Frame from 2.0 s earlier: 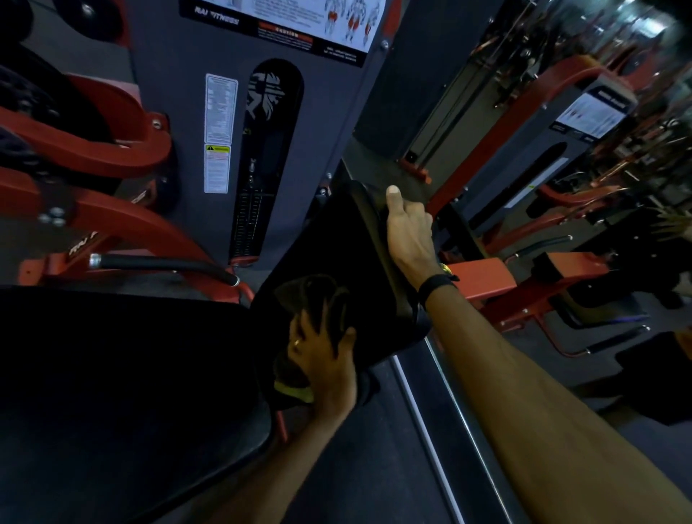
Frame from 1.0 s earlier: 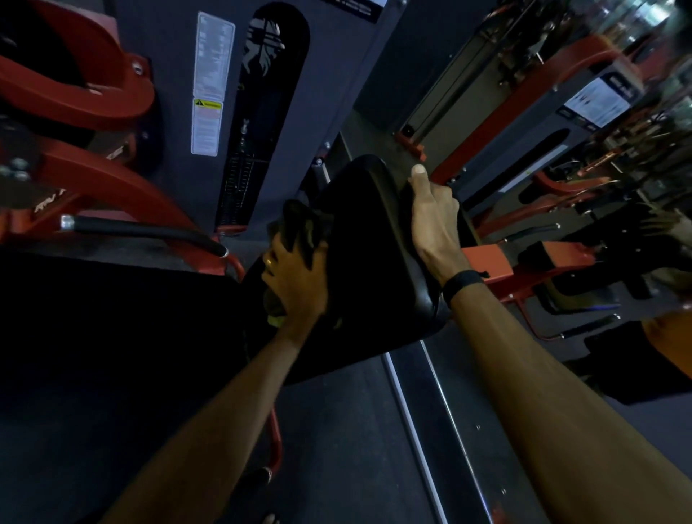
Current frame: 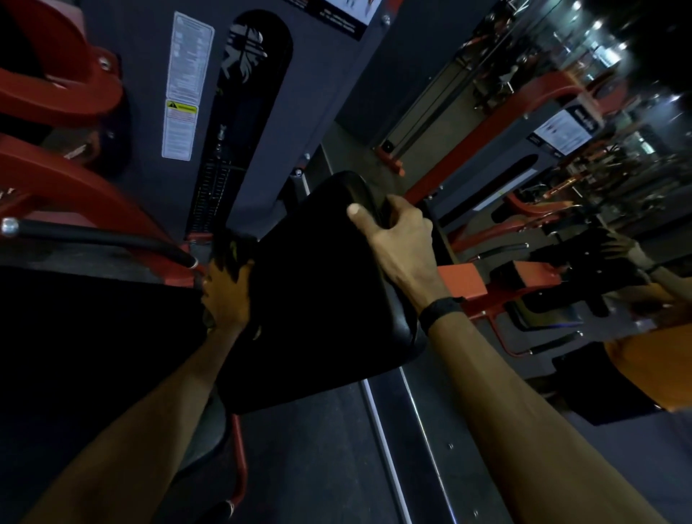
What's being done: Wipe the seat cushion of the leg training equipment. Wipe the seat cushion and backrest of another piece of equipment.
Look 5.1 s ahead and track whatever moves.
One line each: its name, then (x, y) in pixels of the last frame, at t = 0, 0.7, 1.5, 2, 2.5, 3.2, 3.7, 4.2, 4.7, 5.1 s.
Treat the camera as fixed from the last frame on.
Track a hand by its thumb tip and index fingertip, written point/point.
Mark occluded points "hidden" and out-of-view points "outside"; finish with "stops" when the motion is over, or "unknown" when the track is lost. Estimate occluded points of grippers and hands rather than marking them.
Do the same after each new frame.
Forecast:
dark gray cloth with green trim: (230, 272) (256, 269) (275, 247) (335, 261) (291, 317) (248, 336) (206, 318) (236, 357) (334, 314) outside
left hand: (246, 263)/(217, 255) (271, 271)/(244, 245) (293, 248)/(262, 227) (363, 264)/(318, 232) (325, 314)/(295, 286) (271, 340)/(244, 321) (214, 311)/(198, 318) (249, 348)/(227, 342) (332, 296)/(338, 299) unknown
right hand: (350, 202)/(369, 207) (333, 225)/(369, 166) (356, 197)/(372, 169) (379, 182)/(371, 168) (382, 180)/(372, 168) (385, 178)/(374, 171) (376, 180)/(374, 170) (380, 180)/(372, 169) (409, 189)/(363, 193) outside

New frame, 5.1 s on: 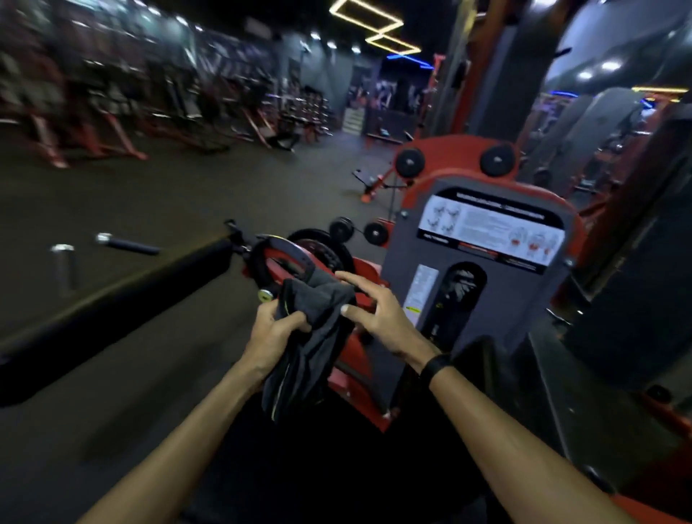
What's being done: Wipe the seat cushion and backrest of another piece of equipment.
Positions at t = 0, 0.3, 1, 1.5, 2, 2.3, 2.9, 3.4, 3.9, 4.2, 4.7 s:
dark gray cloth with green trim: (305, 340) (130, 308) outside outside outside outside outside outside outside outside outside
left hand: (313, 326)/(300, 326) (127, 276)/(128, 284) outside outside outside outside outside outside outside outside outside
right hand: (336, 309)/(334, 278) (151, 263)/(159, 257) outside outside outside outside outside outside outside outside outside

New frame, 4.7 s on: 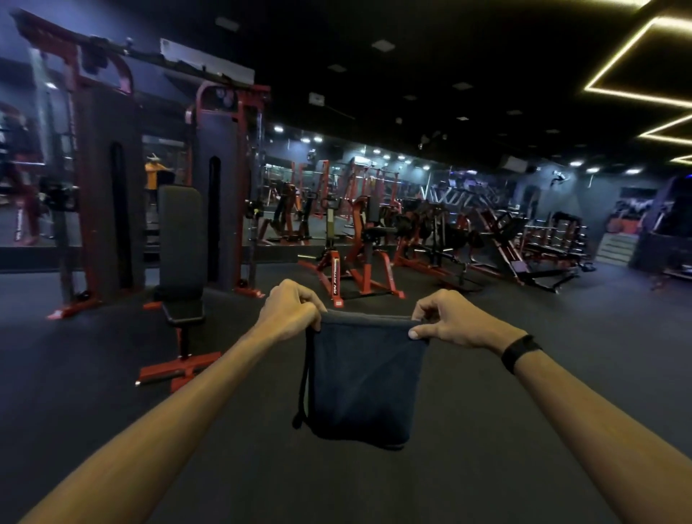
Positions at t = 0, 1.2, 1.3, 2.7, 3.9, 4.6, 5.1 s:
dark gray cloth with green trim: (362, 378) (389, 246) (389, 250) (386, 219) (400, 221) (401, 223) (393, 218)
left hand: (311, 324)/(327, 322) (380, 234)/(380, 233) (379, 235)/(379, 234) (377, 213)/(379, 210) (393, 214)/(394, 213) (392, 217)/(393, 217) (386, 218)/(387, 216)
right hand: (407, 338)/(417, 333) (407, 239)/(410, 235) (406, 238)/(408, 235) (397, 214)/(397, 211) (408, 215)/(408, 215) (407, 217)/(406, 217) (400, 218)/(400, 217)

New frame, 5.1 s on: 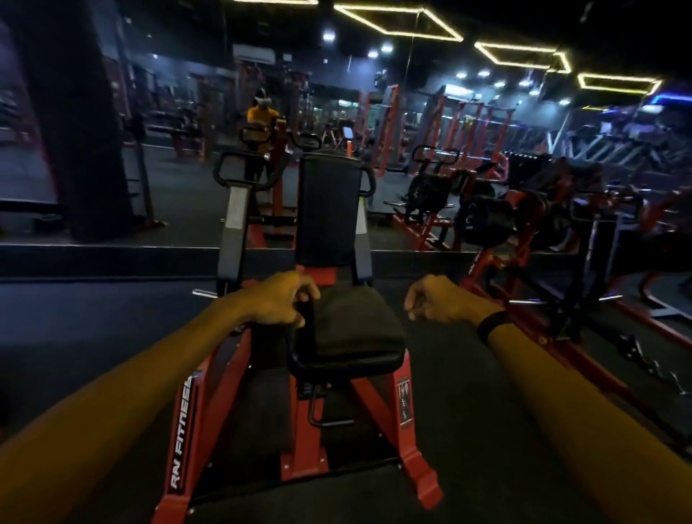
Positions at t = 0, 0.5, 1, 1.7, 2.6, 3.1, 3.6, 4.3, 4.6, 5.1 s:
dark gray cloth with green trim: (351, 326) (350, 331) (334, 293) (350, 292) (370, 324) (350, 334) (310, 339) (307, 293) (341, 294) (375, 328)
left hand: (297, 327)/(313, 302) (315, 301)/(306, 299) (307, 302)/(299, 295) (308, 302)/(293, 294) (304, 301)/(288, 295) (287, 296)/(276, 297) (250, 303)/(250, 306) (300, 305)/(291, 300) (297, 304)/(288, 302) (313, 308)/(295, 302)
right hand: (415, 317)/(412, 314) (312, 342)/(325, 316) (308, 296)/(320, 283) (337, 290)/(344, 277) (361, 335)/(357, 324) (329, 375)/(326, 328) (274, 367)/(281, 327) (293, 283)/(297, 282) (328, 288)/(333, 280) (365, 326)/(371, 309)

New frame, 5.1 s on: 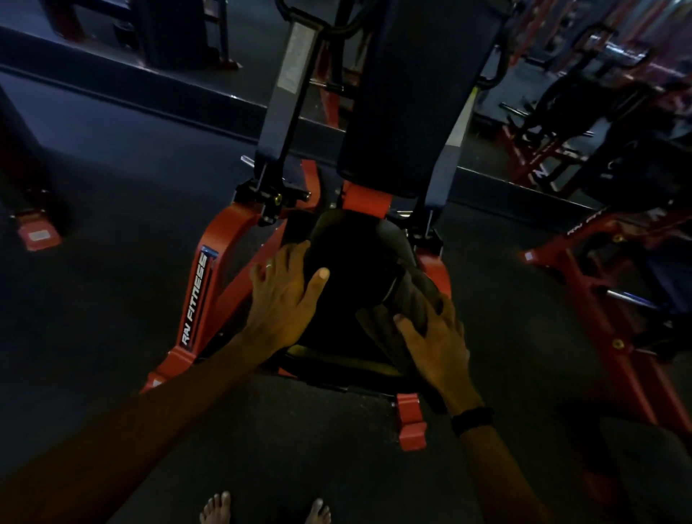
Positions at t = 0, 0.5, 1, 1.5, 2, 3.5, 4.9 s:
dark gray cloth with green trim: (411, 319) (397, 242) (410, 316) (386, 228) (367, 220) (334, 242) (398, 323)
left hand: (323, 268)/(306, 241) (323, 268)/(309, 239) (326, 270)/(317, 243) (320, 264)/(315, 234) (312, 259)/(303, 227) (279, 226)/(262, 203) (332, 259)/(321, 230)
right hand: (395, 314)/(417, 286) (390, 226)/(402, 235) (405, 306)/(430, 294) (378, 203)/(391, 214) (330, 217)/(344, 206) (294, 241)/(311, 217) (374, 318)/(409, 292)

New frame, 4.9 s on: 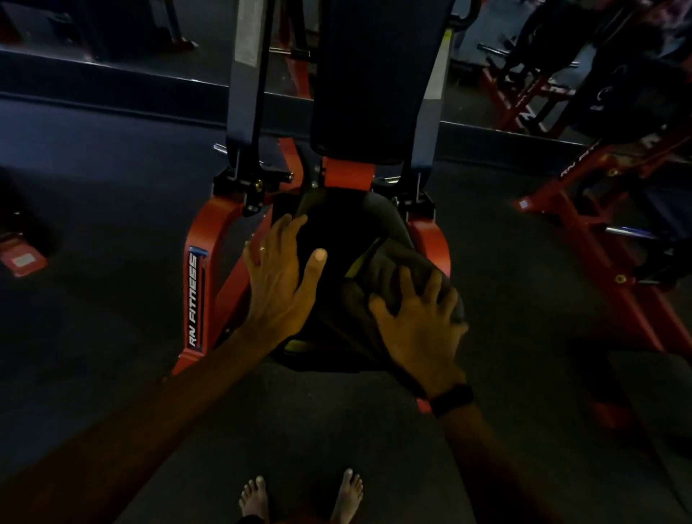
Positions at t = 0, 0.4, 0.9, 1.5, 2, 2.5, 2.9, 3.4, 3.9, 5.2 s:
dark gray cloth with green trim: (398, 300) (380, 221) (401, 289) (317, 321) (331, 324) (331, 274) (367, 51) outside outside (382, 110)
left hand: (317, 246)/(302, 215) (316, 245)/(297, 213) (304, 244)/(293, 221) (241, 238)/(255, 247) (318, 291)/(300, 224) (280, 217)/(297, 187) (314, 1)/outside outside outside outside
right hand: (372, 299)/(406, 266) (382, 204)/(397, 200) (410, 273)/(420, 247) (279, 331)/(304, 295) (361, 276)/(383, 254) (372, 195)/(380, 151) outside outside outside (401, 76)/(437, 93)

